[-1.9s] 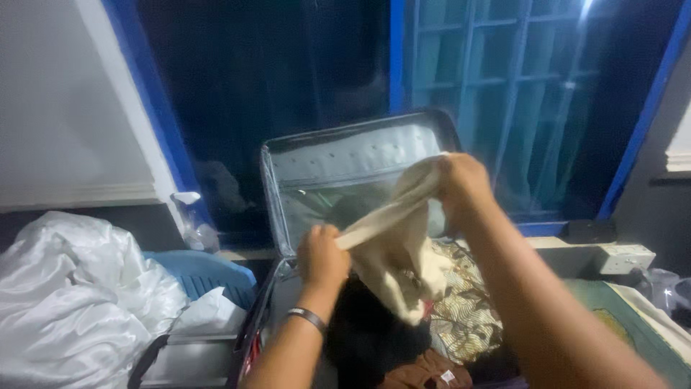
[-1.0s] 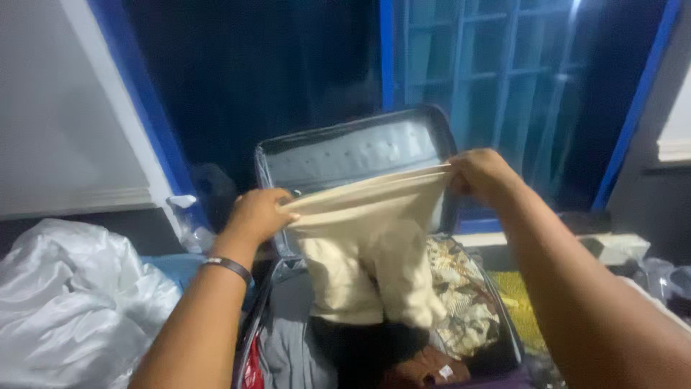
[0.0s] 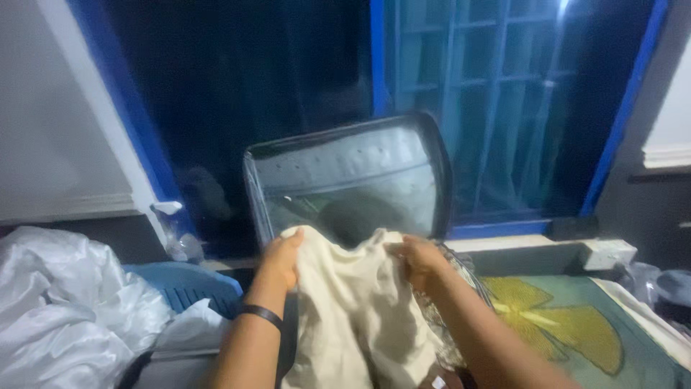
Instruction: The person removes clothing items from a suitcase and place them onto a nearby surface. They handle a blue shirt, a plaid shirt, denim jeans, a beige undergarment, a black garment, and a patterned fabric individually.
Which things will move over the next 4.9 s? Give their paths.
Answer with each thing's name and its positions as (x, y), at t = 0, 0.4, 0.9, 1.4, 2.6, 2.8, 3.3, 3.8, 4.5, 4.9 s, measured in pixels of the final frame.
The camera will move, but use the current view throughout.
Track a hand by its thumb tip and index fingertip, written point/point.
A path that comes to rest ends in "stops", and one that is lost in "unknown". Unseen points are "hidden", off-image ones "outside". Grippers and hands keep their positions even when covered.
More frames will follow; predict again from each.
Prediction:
beige undergarment shorts: (354, 303) (351, 281) (355, 264) (369, 265) (342, 250) (347, 288) (370, 267) (562, 273) outside outside
left hand: (302, 227)/(308, 230) (282, 220)/(292, 226) (281, 213)/(291, 208) (365, 232)/(360, 223) (275, 218)/(289, 215) (314, 273)/(317, 266) (344, 243)/(345, 236) (487, 215)/(489, 232) outside (635, 228)/(639, 254)
right hand: (389, 239)/(384, 239) (413, 224)/(410, 220) (428, 202)/(421, 207) (381, 191)/(366, 200) (413, 209)/(400, 198) (391, 244)/(383, 250) (414, 234)/(407, 241) (582, 246)/(571, 248) outside outside

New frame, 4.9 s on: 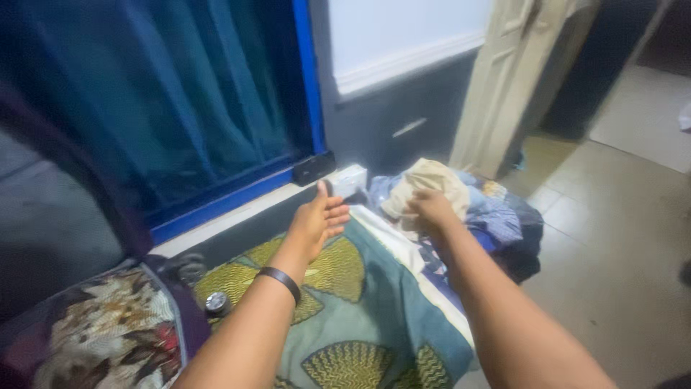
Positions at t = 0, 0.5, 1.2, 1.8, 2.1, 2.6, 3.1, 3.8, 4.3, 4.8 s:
beige undergarment shorts: (426, 186) (197, 376) stops
left hand: (320, 183)/(342, 200) (74, 254)/(138, 254) outside outside outside outside outside outside outside outside
right hand: (408, 202)/(409, 195) (203, 236)/(205, 235) outside outside outside (5, 164)/(6, 164) outside outside outside/(106, 351) outside

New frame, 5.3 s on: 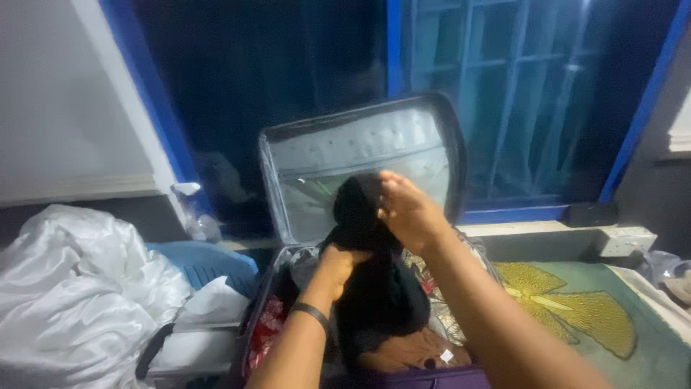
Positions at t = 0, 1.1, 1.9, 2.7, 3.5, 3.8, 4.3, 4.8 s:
black garment: (376, 265) (366, 285) (364, 245) (360, 237) (388, 273) (384, 255) (367, 247) (414, 218)
left hand: (372, 255)/(370, 241) (314, 243)/(318, 241) (311, 244)/(322, 239) (246, 215)/(259, 203) (400, 207)/(384, 189) (377, 197)/(382, 197) (349, 153)/(359, 150) (380, 125)/(388, 125)
right hand: (392, 188)/(382, 180) (408, 239)/(406, 249) (469, 192)/(457, 189) (469, 161)/(459, 166) (345, 173)/(361, 182) (359, 165)/(359, 174) (373, 217)/(388, 189) (465, 213)/(457, 205)

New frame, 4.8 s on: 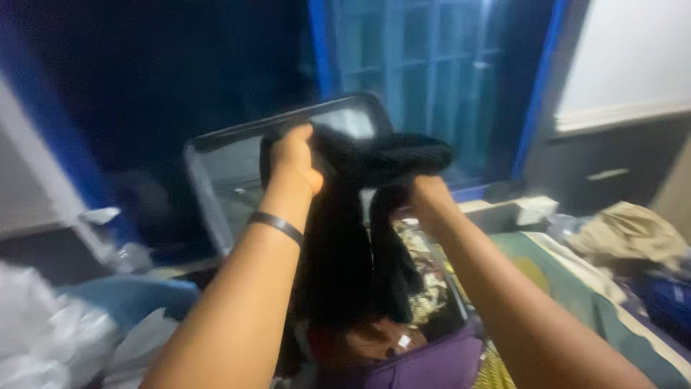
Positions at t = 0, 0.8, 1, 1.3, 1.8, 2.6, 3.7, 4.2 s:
black garment: (345, 211) (654, 187) outside outside (679, 200) (587, 233) stops
floral patterned fabric with black lining: (423, 272) (423, 272) (423, 272) (423, 272) (423, 272) (423, 272) (357, 273) (318, 247)
left hand: (306, 125)/(314, 125) (616, 135)/(620, 142) (670, 140)/(650, 150) outside (636, 193)/(609, 197) (482, 189)/(470, 200) (332, 271)/(317, 250) (255, 223)/(268, 225)
right hand: (395, 201)/(388, 195) (679, 128)/(683, 123) outside outside (687, 214)/(680, 217) (531, 185)/(524, 187) (348, 230)/(351, 234) (345, 261)/(340, 223)

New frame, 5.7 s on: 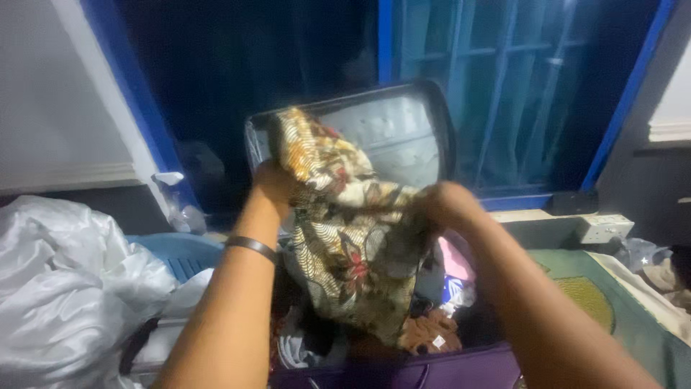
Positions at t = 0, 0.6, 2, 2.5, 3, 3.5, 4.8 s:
floral patterned fabric with black lining: (351, 238) (376, 209) (371, 218) (380, 210) (366, 216) (374, 220) (335, 224)
left hand: (294, 157)/(294, 158) (255, 159)/(255, 163) (347, 233)/(326, 219) (357, 219)/(351, 228) (329, 192)/(330, 195) (336, 194)/(321, 182) (372, 194)/(376, 192)
right hand: (414, 204)/(418, 209) (485, 96)/(490, 91) (422, 176)/(415, 180) (425, 167)/(420, 167) (355, 273)/(348, 227) (387, 166)/(391, 159) (353, 239)/(354, 239)

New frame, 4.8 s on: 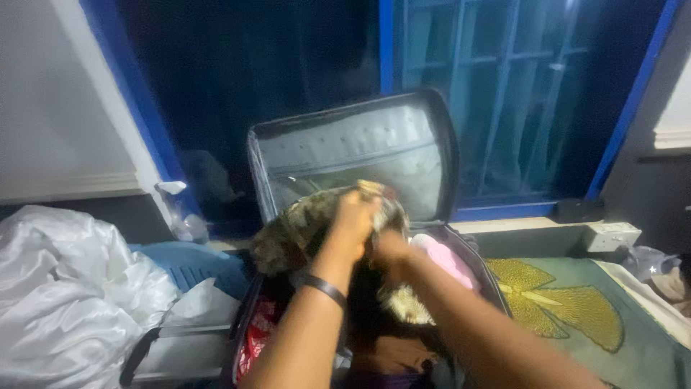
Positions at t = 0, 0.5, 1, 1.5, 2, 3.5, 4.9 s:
floral patterned fabric with black lining: (340, 232) (354, 239) (374, 228) (367, 239) (394, 235) (393, 237) (358, 255)
left hand: (377, 202)/(382, 199) (416, 177)/(398, 216) (363, 202)/(361, 197) (420, 209)/(417, 212) (362, 202)/(356, 186) (364, 203)/(376, 201) (299, 247)/(298, 245)
right hand: (358, 247)/(359, 247) (353, 248)/(354, 250) (363, 203)/(364, 206) (387, 225)/(388, 227) (399, 218)/(401, 220) (396, 218)/(399, 222) (398, 188)/(390, 191)

